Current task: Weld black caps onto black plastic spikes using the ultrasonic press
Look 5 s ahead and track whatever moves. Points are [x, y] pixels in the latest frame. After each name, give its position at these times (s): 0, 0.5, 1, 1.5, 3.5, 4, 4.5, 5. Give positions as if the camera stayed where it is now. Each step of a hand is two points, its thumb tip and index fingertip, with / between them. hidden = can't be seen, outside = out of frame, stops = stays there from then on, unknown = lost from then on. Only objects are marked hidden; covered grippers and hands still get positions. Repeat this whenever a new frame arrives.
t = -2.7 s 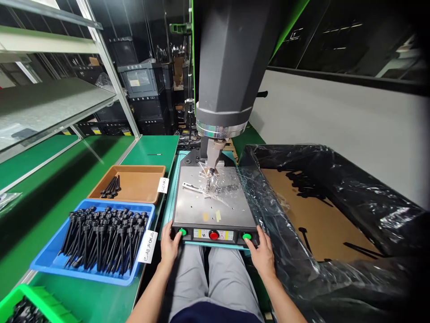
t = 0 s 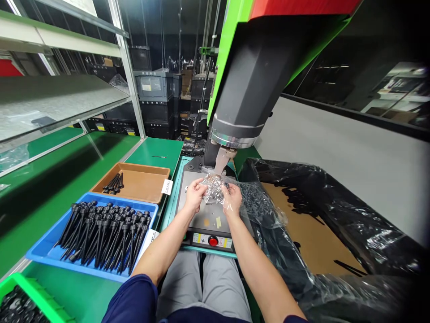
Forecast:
black plastic spike: [225, 187] [219, 233] [218, 224] [121, 206] hidden hidden hidden hidden
black plastic spike: hidden hidden hidden hidden hidden hidden outside [212, 252]
small black cap: hidden hidden hidden hidden hidden [68, 260] [186, 229] [208, 247]
left hand: [208, 185]/[203, 179] [199, 195]/[193, 188] [221, 236]/[220, 232] [115, 225]/[119, 218] unknown
right hand: [222, 186]/[227, 185] [217, 226]/[217, 219] [217, 229]/[221, 220] [214, 236]/[214, 227] unknown

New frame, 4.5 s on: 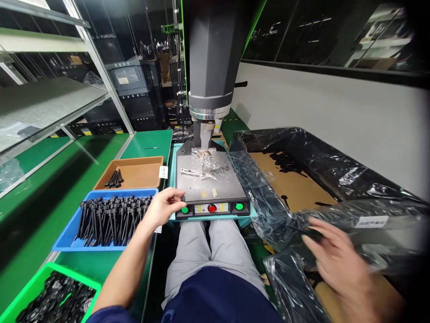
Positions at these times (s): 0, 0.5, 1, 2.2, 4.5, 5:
black plastic spike: [314, 236] [205, 209] [204, 206] [224, 192] hidden [207, 153]
small black cap: [183, 197] [201, 206] [203, 206] [225, 179] hidden [207, 153]
left hand: [185, 204]/[184, 196] [207, 215]/[206, 205] [208, 214]/[208, 206] [203, 167]/[199, 165] [199, 168]/[197, 159] [198, 171]/[196, 161]
right hand: [287, 230]/[289, 223] [209, 214]/[206, 210] [206, 214]/[206, 211] [223, 178]/[222, 181] unknown

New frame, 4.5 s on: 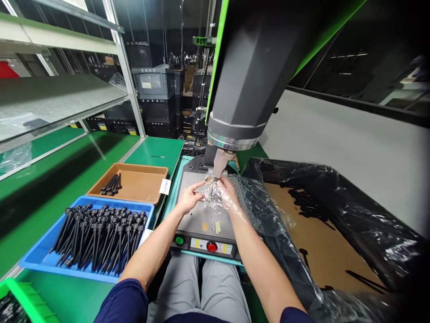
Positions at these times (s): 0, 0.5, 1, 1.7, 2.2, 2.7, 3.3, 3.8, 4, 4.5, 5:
left hand: [204, 195]/[205, 183] [202, 197]/[203, 184] [202, 199]/[205, 189] [205, 202]/[207, 192] [205, 205]/[205, 199] [203, 204]/[204, 194] [176, 236]/[173, 223] [176, 236]/[173, 223] [176, 233]/[174, 222] [207, 207]/[205, 202] [213, 203]/[210, 199]

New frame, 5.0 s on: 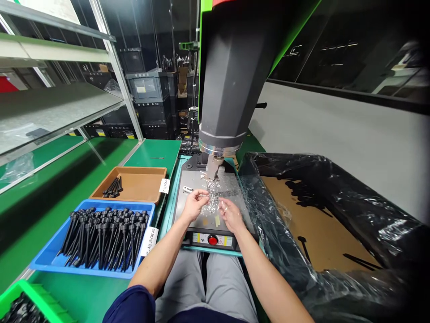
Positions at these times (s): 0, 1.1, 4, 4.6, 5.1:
small black cap: hidden hidden hidden [35, 281] [180, 229]
left hand: [210, 198]/[208, 194] [207, 191]/[204, 180] unknown
right hand: [222, 203]/[220, 199] [220, 187]/[223, 186] unknown

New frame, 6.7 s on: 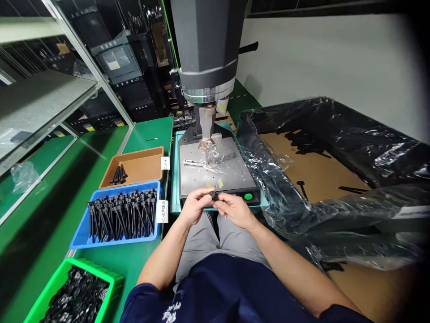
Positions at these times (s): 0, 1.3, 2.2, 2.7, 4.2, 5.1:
black plastic spike: [216, 197] [214, 184] hidden hidden [209, 145] [209, 145]
small black cap: [215, 195] hidden hidden hidden [209, 143] [209, 143]
left hand: [211, 197]/[213, 190] [207, 155]/[204, 148] [210, 152]/[206, 143] [209, 153]/[204, 144] [207, 155]/[206, 145] [203, 153]/[202, 146]
right hand: [215, 202]/[216, 208] [211, 168]/[209, 168] unknown

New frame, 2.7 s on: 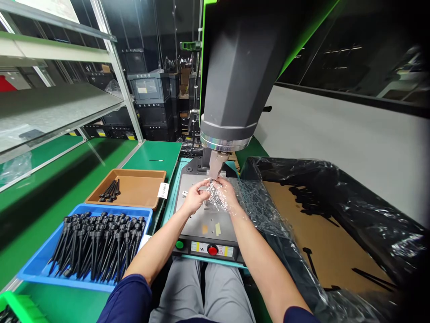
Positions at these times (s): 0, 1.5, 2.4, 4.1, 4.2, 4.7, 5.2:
left hand: [212, 193]/[209, 181] [209, 194]/[210, 183] [206, 191]/[206, 182] [197, 220]/[198, 214] [203, 213]/[203, 207] [211, 205]/[210, 202] [214, 202]/[211, 199]

